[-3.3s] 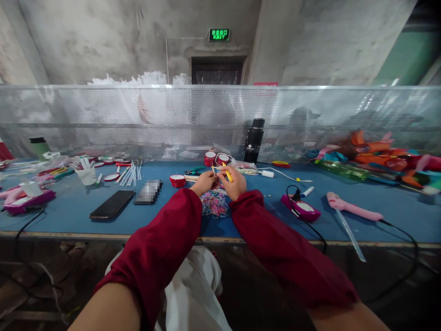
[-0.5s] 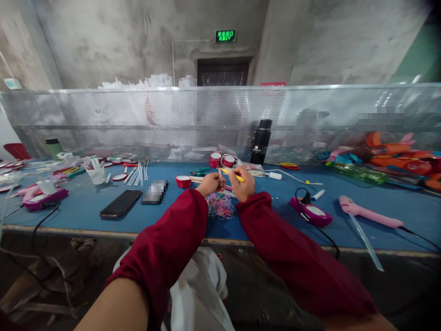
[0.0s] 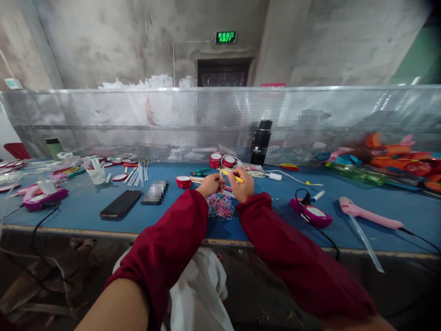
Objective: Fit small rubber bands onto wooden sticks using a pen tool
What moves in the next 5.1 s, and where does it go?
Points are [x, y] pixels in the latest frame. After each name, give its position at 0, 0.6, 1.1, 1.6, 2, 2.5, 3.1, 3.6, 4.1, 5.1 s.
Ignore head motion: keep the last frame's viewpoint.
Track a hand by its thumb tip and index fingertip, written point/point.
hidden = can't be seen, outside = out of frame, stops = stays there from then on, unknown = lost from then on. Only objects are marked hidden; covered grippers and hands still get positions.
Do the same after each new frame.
right hand: [231, 173]/[230, 176] [231, 173]/[231, 176] [231, 173]/[232, 176] [231, 172]/[232, 177] [231, 173]/[232, 177] [231, 172]/[232, 177] [231, 173]/[232, 177] [233, 172]/[231, 174] [231, 173]/[229, 175] [233, 171]/[231, 167]

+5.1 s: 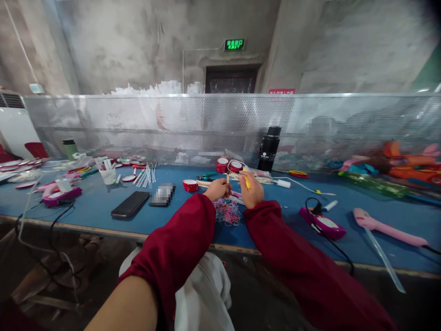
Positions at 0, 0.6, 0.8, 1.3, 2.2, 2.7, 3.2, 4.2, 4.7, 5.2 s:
yellow pen tool: [247, 180] [242, 182] [243, 181] [241, 181] stops
right hand: [241, 177]/[239, 173] [234, 181]/[235, 179] [237, 179]/[234, 174] [237, 181]/[237, 174] [233, 182]/[233, 182] stops

